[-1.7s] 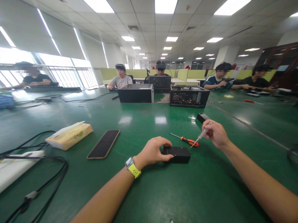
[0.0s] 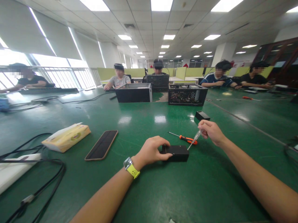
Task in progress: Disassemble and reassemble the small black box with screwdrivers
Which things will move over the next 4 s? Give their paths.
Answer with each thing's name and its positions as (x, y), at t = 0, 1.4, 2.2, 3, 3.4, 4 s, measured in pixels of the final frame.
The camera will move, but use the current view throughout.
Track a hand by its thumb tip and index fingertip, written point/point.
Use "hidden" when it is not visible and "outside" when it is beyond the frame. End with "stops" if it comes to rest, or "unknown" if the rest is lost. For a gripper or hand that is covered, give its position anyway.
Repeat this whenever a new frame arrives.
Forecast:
clear-handled screwdriver: (197, 137) (200, 141) (197, 136) (194, 139) (196, 141) (194, 149)
right hand: (197, 127)/(201, 129) (200, 137)/(206, 140) (194, 133)/(192, 126) (193, 132)/(196, 134) (195, 136)/(198, 139) (193, 147)/(198, 151)

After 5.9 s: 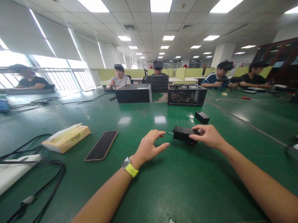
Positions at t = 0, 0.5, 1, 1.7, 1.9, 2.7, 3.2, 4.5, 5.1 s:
small black box: (186, 135) (215, 127) (212, 126) (211, 129) stops
small black box: (202, 118) (202, 118) (202, 118) (181, 124) (171, 128) (171, 155) stops
clear-handled screwdriver: (200, 131) (226, 125) (218, 123) (198, 123) (189, 124) (190, 148) (187, 142) (194, 153) (194, 153)
orange and black screwdriver: (170, 133) (170, 133) (170, 133) (170, 133) (170, 133) (170, 133) (170, 133) (180, 138) (191, 132)
left hand: (169, 146)/(167, 135) (167, 146)/(166, 137) (167, 148)/(167, 139) (167, 150)/(167, 142) (165, 145)/(160, 129) (171, 161)/(166, 149) stops
right hand: (190, 136)/(192, 133) (215, 126)/(223, 126) (212, 122)/(214, 121) unknown

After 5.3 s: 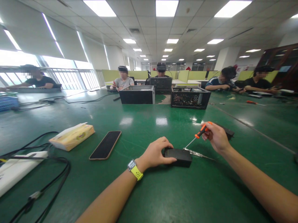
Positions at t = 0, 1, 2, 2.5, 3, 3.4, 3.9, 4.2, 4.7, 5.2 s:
orange and black screwdriver: (198, 134) (193, 132) (194, 132) (193, 131) (194, 132) (193, 132) (194, 132) (194, 132) (196, 131) (189, 137)
right hand: (205, 124)/(202, 126) (198, 125)/(194, 116) (194, 125)/(192, 123) (195, 126)/(192, 121) (193, 127)/(192, 124) (195, 123)/(192, 122) (196, 123)/(193, 122) (197, 127)/(194, 124) (199, 121)/(198, 122) (192, 128)/(192, 129)

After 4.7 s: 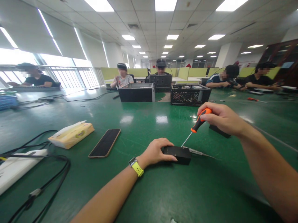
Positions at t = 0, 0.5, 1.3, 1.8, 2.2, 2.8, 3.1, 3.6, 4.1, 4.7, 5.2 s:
orange and black screwdriver: (196, 128) (188, 134) (184, 134) stops
right hand: (199, 117)/(198, 118) (191, 125)/(191, 126) (190, 129)/(184, 121) (191, 127)/(182, 118) (189, 125)/(182, 120) (188, 127)/(181, 117) (187, 127)/(180, 120) (189, 123)/(182, 118) (190, 123)/(183, 119) (187, 122)/(180, 117) (185, 123)/(181, 117)

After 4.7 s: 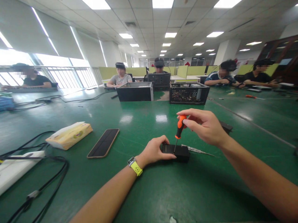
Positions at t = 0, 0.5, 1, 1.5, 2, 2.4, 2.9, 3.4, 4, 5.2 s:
clear-handled screwdriver: (197, 151) (197, 151) (197, 151) (197, 151) (197, 151) (197, 151) (197, 151) (197, 151) (197, 151) (204, 134)
orange and black screwdriver: (179, 133) (179, 132) (180, 133) (180, 133) (179, 133) (179, 133) (181, 133) (183, 127) (180, 125) (182, 134)
left hand: (176, 158)/(168, 147) (176, 158)/(168, 147) (176, 157)/(168, 148) (176, 157)/(168, 148) (176, 158)/(168, 148) (177, 157)/(168, 148) (177, 157)/(169, 148) (176, 157)/(168, 148) (176, 155)/(171, 145) (177, 156)/(175, 145)
right hand: (183, 121)/(177, 117) (182, 122)/(178, 116) (180, 123)/(177, 117) (180, 122)/(178, 117) (181, 122)/(179, 117) (182, 121)/(178, 116) (186, 120)/(179, 116) (185, 117)/(183, 111) (183, 116)/(184, 115) (203, 132)/(196, 119)

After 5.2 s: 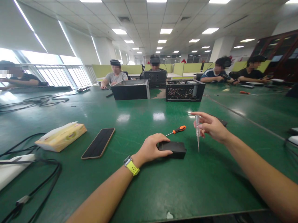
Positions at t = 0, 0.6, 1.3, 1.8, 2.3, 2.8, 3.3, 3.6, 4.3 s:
clear-handled screwdriver: (197, 130) (192, 130) (196, 134) (201, 138) (202, 144) (203, 142) (202, 141) (203, 137) (198, 134)
right hand: (198, 128)/(190, 116) (194, 126)/(193, 115) (197, 131)/(204, 129) (202, 137)/(204, 137) (205, 145)/(208, 148) (205, 141)/(206, 144) (202, 140)/(204, 141) (202, 136)/(207, 137) (196, 127)/(200, 130)

